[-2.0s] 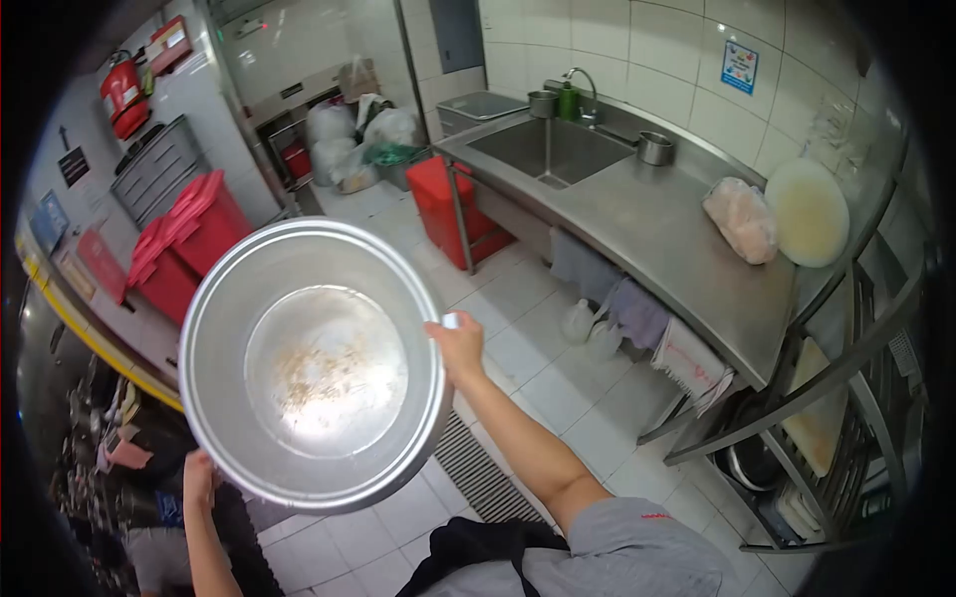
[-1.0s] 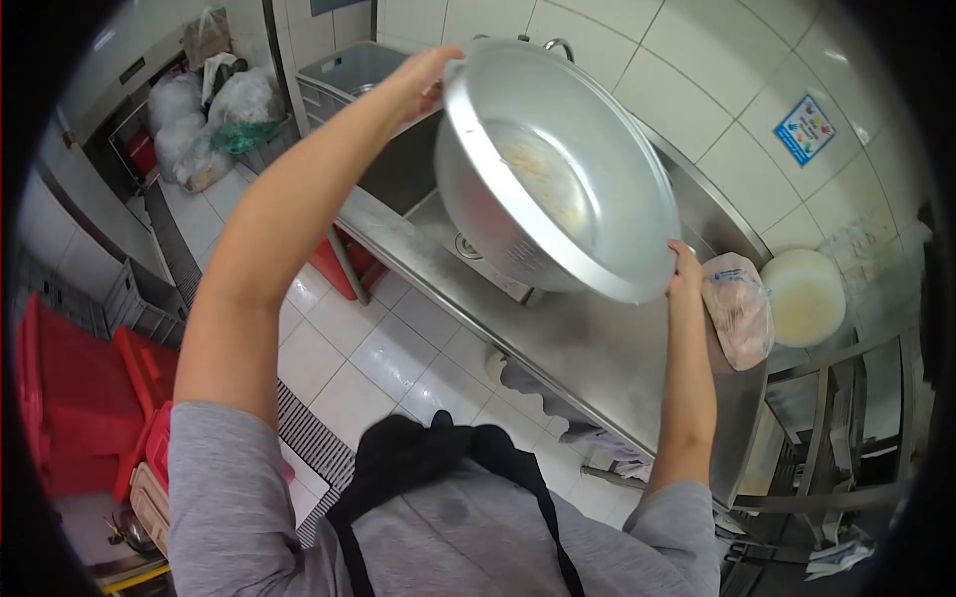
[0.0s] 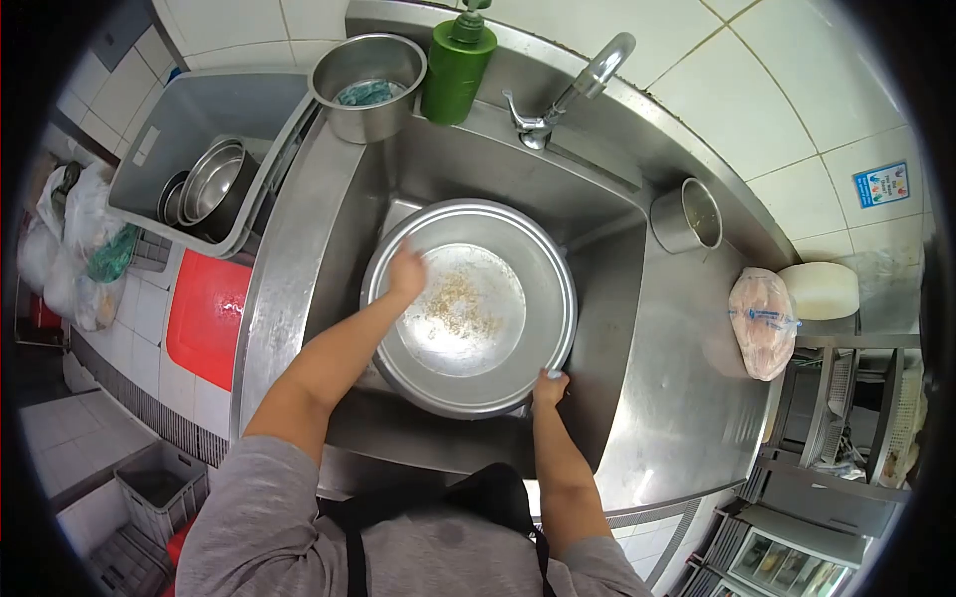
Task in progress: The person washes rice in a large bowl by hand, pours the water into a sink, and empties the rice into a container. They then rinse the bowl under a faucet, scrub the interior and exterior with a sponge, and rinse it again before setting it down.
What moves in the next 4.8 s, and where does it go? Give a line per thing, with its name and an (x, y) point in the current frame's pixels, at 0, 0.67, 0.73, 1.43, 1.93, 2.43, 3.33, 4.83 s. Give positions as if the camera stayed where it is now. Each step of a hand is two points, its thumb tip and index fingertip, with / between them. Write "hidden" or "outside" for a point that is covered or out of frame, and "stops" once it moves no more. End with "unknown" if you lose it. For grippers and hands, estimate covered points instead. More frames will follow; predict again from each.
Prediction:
large aluminum rice pot: (469, 307) (465, 316) (465, 316) (465, 316) (474, 311) (482, 321) (502, 314) (576, 254)
small white cap: (554, 375) (521, 321) (517, 314) (450, 212) hidden hidden hidden (714, 513)
left hand: (419, 254)/(409, 232) (539, 189)/(531, 176) (542, 216)/(535, 206) (459, 221)/(463, 226) (472, 241)/(471, 225) (386, 249)/(378, 266) (431, 130)/(414, 153) (403, 239)/(432, 220)
right hand: (542, 366)/(563, 370) (467, 243)/(479, 239) (456, 235)/(467, 230) (433, 204)/(438, 211) (545, 339)/(560, 347) (592, 353)/(589, 355) (598, 419)/(596, 421) (699, 473)/(724, 488)

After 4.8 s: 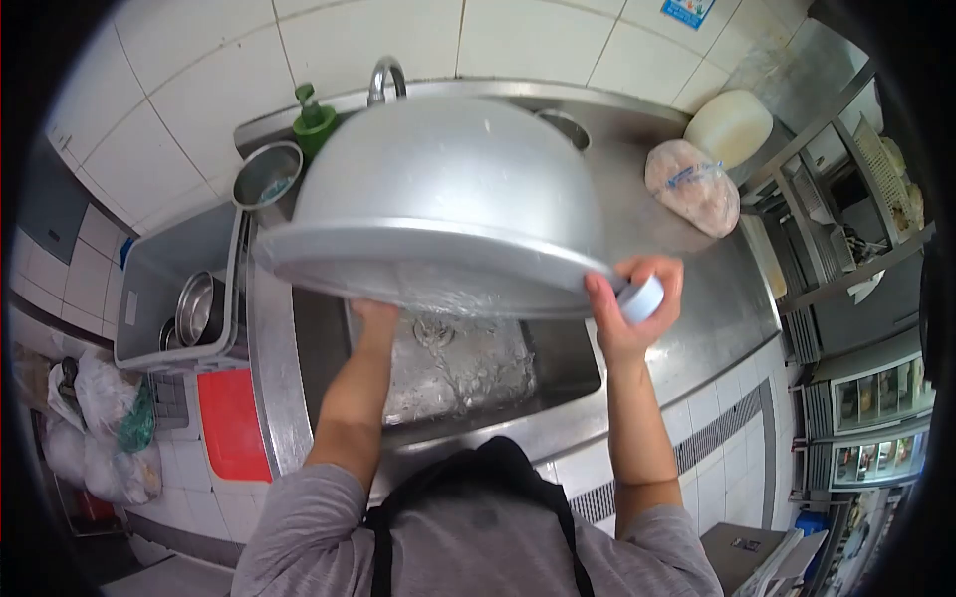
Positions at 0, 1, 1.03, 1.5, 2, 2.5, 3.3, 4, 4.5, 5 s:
large aluminum rice pot: (445, 209) (425, 291) (424, 291) (422, 311) (423, 312) (407, 295) (441, 322) (402, 305) (432, 312) (422, 294)
small white cap: (642, 300) (524, 281) (513, 273) (500, 292) (352, 180) (337, 214) (530, 335) (428, 243) (507, 321) (523, 296)
left hand: (346, 278)/(361, 256) (422, 193)/(410, 208) (429, 195)/(417, 209) (354, 228)/(354, 252) (351, 273)/(354, 289) (337, 284)/(342, 300) (332, 299)/(345, 303) (394, 207)/(393, 228) (344, 264)/(350, 271) (353, 354)/(364, 341)
right hand: (584, 270)/(632, 273) (499, 270)/(512, 272) (488, 267)/(502, 266) (470, 283)/(488, 277) (354, 203)/(358, 195) (349, 233)/(351, 220) (503, 334)/(521, 329) (417, 263)/(425, 241) (481, 319)/(499, 313) (477, 312)/(503, 299)

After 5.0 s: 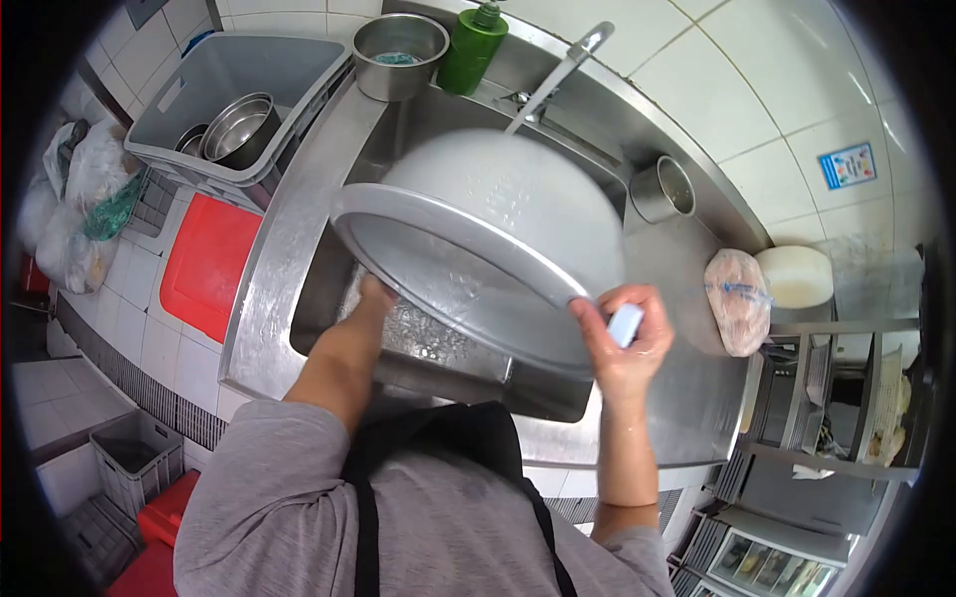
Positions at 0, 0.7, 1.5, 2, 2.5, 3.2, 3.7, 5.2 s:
large aluminum rice pot: (485, 246) (618, 288) (674, 374) (658, 354) (680, 335) (478, 256) (469, 281) (452, 256)
small white cap: (624, 324) (738, 505) (727, 448) (753, 433) (798, 401) (400, 293) (532, 121) (633, 326)
left hand: (365, 257)/(383, 251) (428, 209)/(456, 197) (677, 247)/(660, 242) (535, 111)/(531, 115) (554, 214)/(531, 220) (397, 219)/(411, 223) (375, 273)/(385, 277) (515, 88)/(520, 97)
right hand: (572, 310)/(605, 314) (704, 475)/(733, 487) (741, 432)/(732, 428) (734, 440)/(726, 429) (778, 383)/(786, 359) (409, 295)/(418, 272) (497, 131)/(511, 128) (625, 320)/(639, 311)

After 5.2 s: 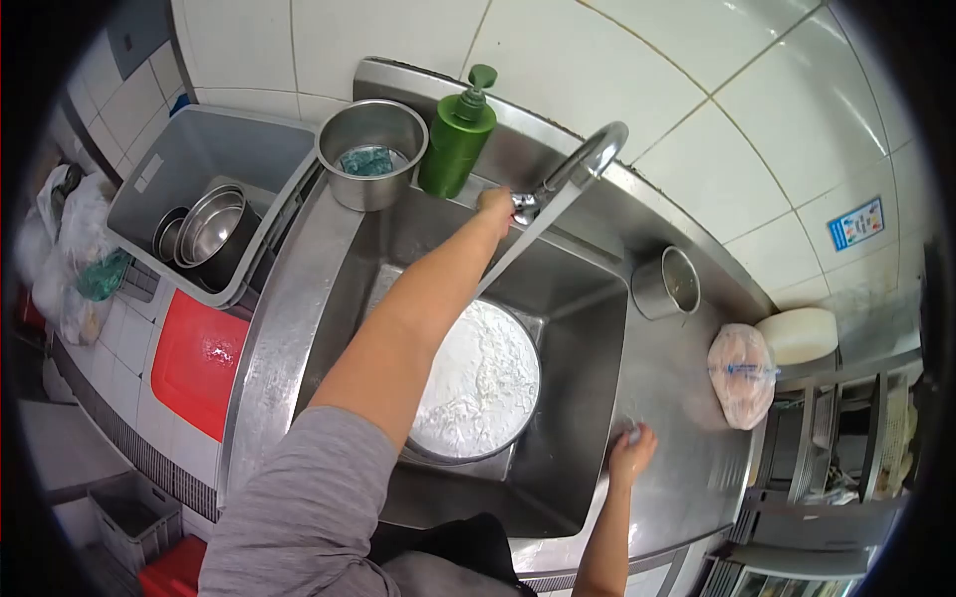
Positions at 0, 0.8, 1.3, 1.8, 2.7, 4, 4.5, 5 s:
large aluminum rice pot: (466, 379) (466, 379) (466, 379) (466, 379) (449, 383) (438, 370) stops
dark scouring sponge: hidden (363, 175) (400, 260) (476, 181) (457, 394) (425, 338) (404, 346) (413, 322)
small steel bowl with teal scrubber: (370, 154) (314, 106) (334, 131) (378, 171) stops
left hand: (506, 181)/(512, 191) (261, 116)/(267, 107) (280, 129)/(287, 116) (474, 59)/(481, 48) (405, 330)/(393, 318) (379, 371)/(374, 355) (410, 379)/(369, 357) (413, 383)/(370, 360)
right hand: (625, 430)/(639, 420) (386, 207)/(377, 176) (419, 258)/(410, 235) (500, 173)/(501, 161) (454, 402)/(457, 382) (410, 310)/(415, 293) (382, 320)/(389, 322) (389, 312)/(394, 308)

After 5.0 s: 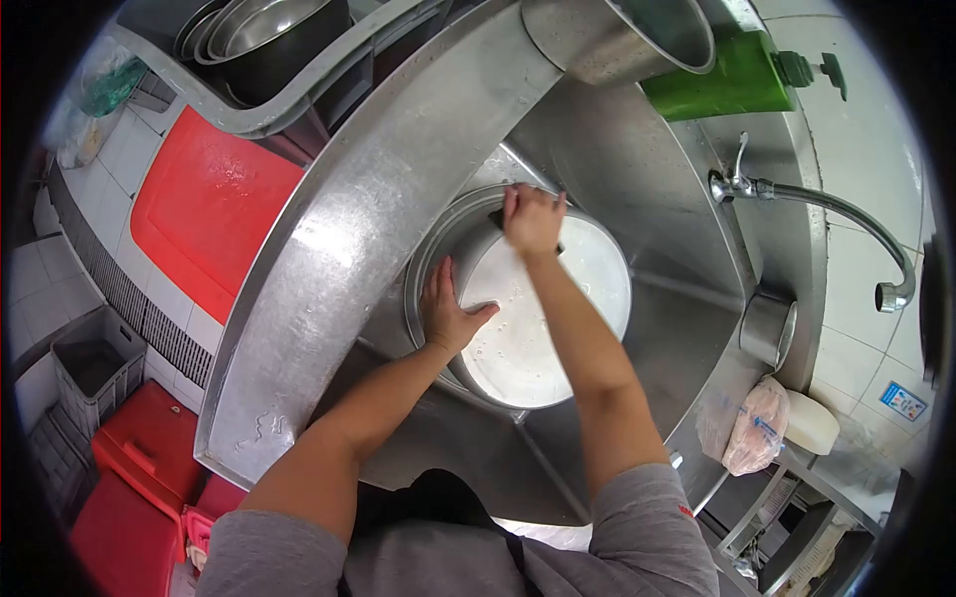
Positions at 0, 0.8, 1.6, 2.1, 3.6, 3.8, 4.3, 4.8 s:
dark scouring sponge: (523, 231) (520, 245) (507, 272) (568, 227) (561, 279) (523, 355) (558, 333) (592, 301)
left hand: (494, 308)/(447, 258) (483, 293)/(447, 256) (454, 282)/(447, 257) stops
right hand: (498, 205)/(504, 202) (506, 201)/(511, 205) (506, 231)/(528, 207) (558, 193)/(578, 173) (548, 254)/(578, 228) (506, 320)/(531, 287) (543, 301)/(569, 272) (576, 276)/(606, 254)

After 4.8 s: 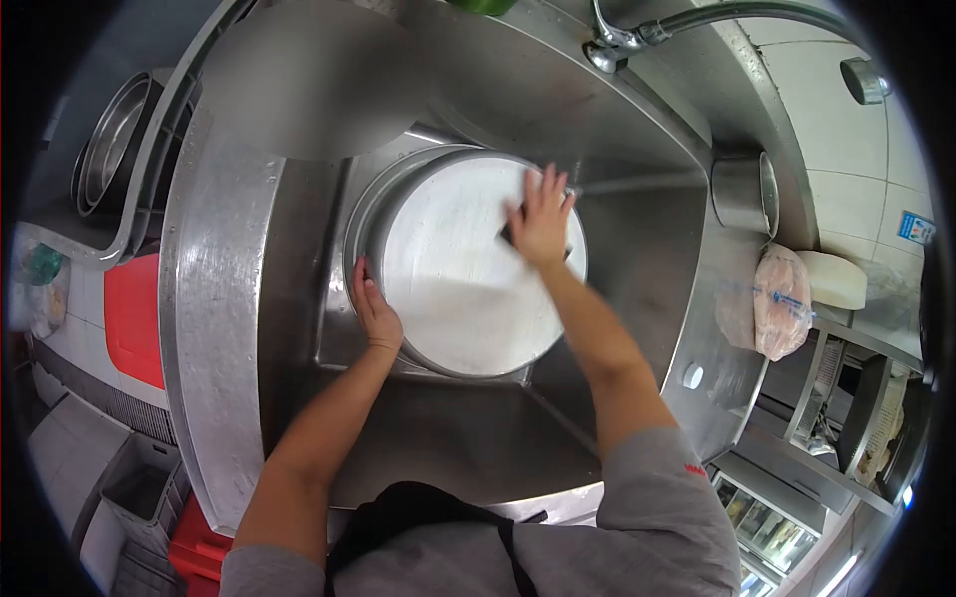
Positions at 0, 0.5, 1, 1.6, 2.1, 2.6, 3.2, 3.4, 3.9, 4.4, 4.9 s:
dark scouring sponge: (527, 239) (548, 218) (550, 212) (532, 319) (458, 219) (442, 172) (411, 212) (536, 197) (405, 229) (448, 213) (494, 197)
right hand: (500, 220)/(521, 184) (530, 199)/(555, 165) (533, 197)/(561, 161) (513, 288)/(528, 248) (440, 200)/(445, 184) (423, 146)/(437, 160) (372, 207)/(382, 203) (527, 155)/(529, 161) (362, 230)/(378, 220) (556, 337)/(537, 322) (469, 162)/(498, 137)

